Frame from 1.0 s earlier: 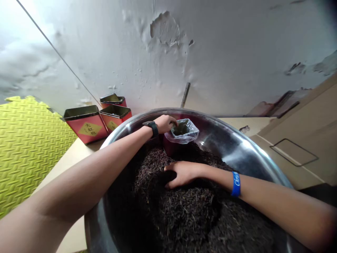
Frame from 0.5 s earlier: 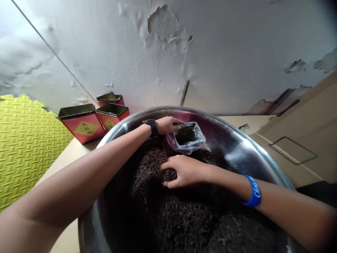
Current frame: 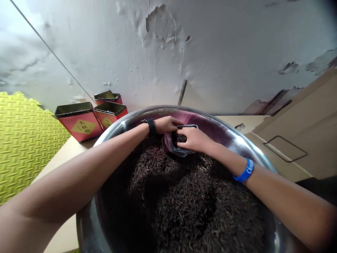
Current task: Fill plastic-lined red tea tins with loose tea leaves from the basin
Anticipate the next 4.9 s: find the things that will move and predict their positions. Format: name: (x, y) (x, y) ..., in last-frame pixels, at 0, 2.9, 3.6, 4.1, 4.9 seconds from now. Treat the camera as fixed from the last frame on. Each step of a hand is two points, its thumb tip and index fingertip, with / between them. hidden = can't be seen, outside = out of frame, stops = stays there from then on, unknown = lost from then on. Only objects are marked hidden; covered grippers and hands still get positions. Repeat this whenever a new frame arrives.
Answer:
red tea tin with clear plastic liner: (178, 144) (171, 132) stops
left hand: (179, 130)/(186, 128) (163, 125)/(164, 122) stops

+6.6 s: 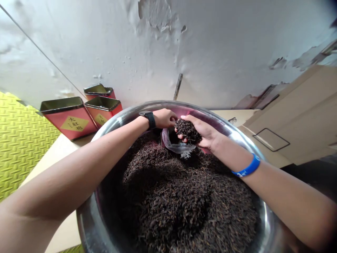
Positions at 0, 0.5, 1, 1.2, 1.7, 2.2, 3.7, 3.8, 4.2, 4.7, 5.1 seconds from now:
red tea tin with clear plastic liner: (178, 143) (179, 143) (178, 142) (178, 142) (178, 142) (178, 142) (172, 101) (172, 101) (171, 103) (177, 116) (185, 128)
left hand: (175, 124)/(176, 124) (176, 124)/(177, 125) (174, 124)/(178, 124) (175, 124)/(179, 124) (175, 124)/(178, 123) (175, 123)/(178, 124) (155, 94)/(157, 95) (154, 94)/(157, 95) (154, 95)/(156, 96) (161, 105)/(164, 105) (173, 113)/(175, 113)

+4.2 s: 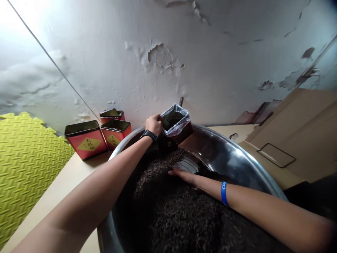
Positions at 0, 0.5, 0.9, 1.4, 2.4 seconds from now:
red tea tin with clear plastic liner: (176, 124) (181, 136) (190, 147) (181, 150) (188, 166)
handful of dark tea leaves: hidden hidden hidden (172, 190) (185, 160)
left hand: (162, 118)/(163, 118) (167, 126)/(170, 126) (179, 133)/(180, 133) (172, 136)/(172, 135) (186, 147)/(185, 148)
right hand: (170, 172)/(164, 173) (164, 186)/(160, 180) (166, 201)/(160, 186) (169, 204)/(165, 191) (180, 169)/(174, 157)

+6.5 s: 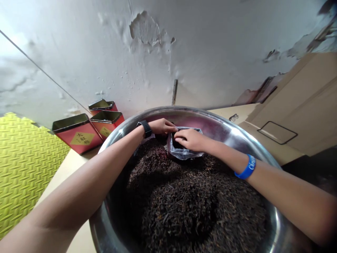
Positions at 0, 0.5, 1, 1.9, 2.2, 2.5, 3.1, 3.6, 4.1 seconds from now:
red tea tin with clear plastic liner: (185, 147) (184, 147) (185, 147) (183, 147) (182, 146) (182, 146) (183, 147) (180, 147) (175, 146)
left hand: (178, 131)/(177, 133) (177, 131)/(177, 132) (177, 131)/(177, 133) (175, 128)/(174, 132) (174, 128)/(172, 133) (173, 131)/(175, 132) (173, 136)/(179, 136) (175, 129)/(177, 126) (169, 129)/(172, 129)
right hand: (177, 140)/(174, 142) (187, 140)/(173, 142) (185, 139)/(172, 139) (184, 133)/(179, 135) (183, 134)/(177, 133) (179, 133)/(177, 136) (179, 132)/(172, 132) (180, 131)/(173, 130) (178, 133)/(172, 133)

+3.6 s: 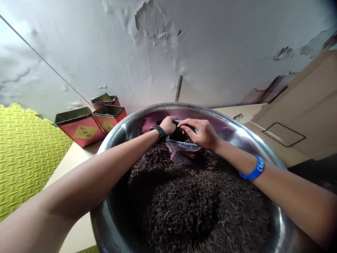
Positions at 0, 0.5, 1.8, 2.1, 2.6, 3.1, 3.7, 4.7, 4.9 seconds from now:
red tea tin with clear plastic liner: (183, 144) (178, 143) (185, 147) (182, 143) (179, 143) (187, 144) (176, 140) stops
left hand: (178, 126)/(181, 124) (173, 126)/(175, 126) (178, 127)/(178, 130) (176, 124)/(177, 126) (173, 129)/(173, 132) (175, 128)/(177, 131) (168, 125)/(169, 128) (172, 124)/(171, 126) (172, 124)/(170, 127)
right hand: (185, 128)/(177, 127) (182, 130)/(176, 130) (186, 125)/(180, 127) (185, 126)/(179, 127) (184, 128)/(178, 130) (184, 128)/(178, 128) (184, 128)/(178, 130) (185, 128)/(181, 128) (186, 127)/(180, 118)

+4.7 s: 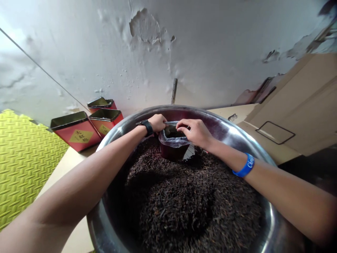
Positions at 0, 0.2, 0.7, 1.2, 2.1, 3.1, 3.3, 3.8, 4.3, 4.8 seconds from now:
right hand: (179, 129)/(176, 130) (180, 128)/(174, 120) (163, 174)/(157, 165) (163, 177)/(161, 169) (163, 175)/(167, 170) (172, 139)/(171, 137) (172, 138)/(168, 137) (161, 177)/(160, 171) (158, 177)/(164, 171) (170, 138)/(170, 137)

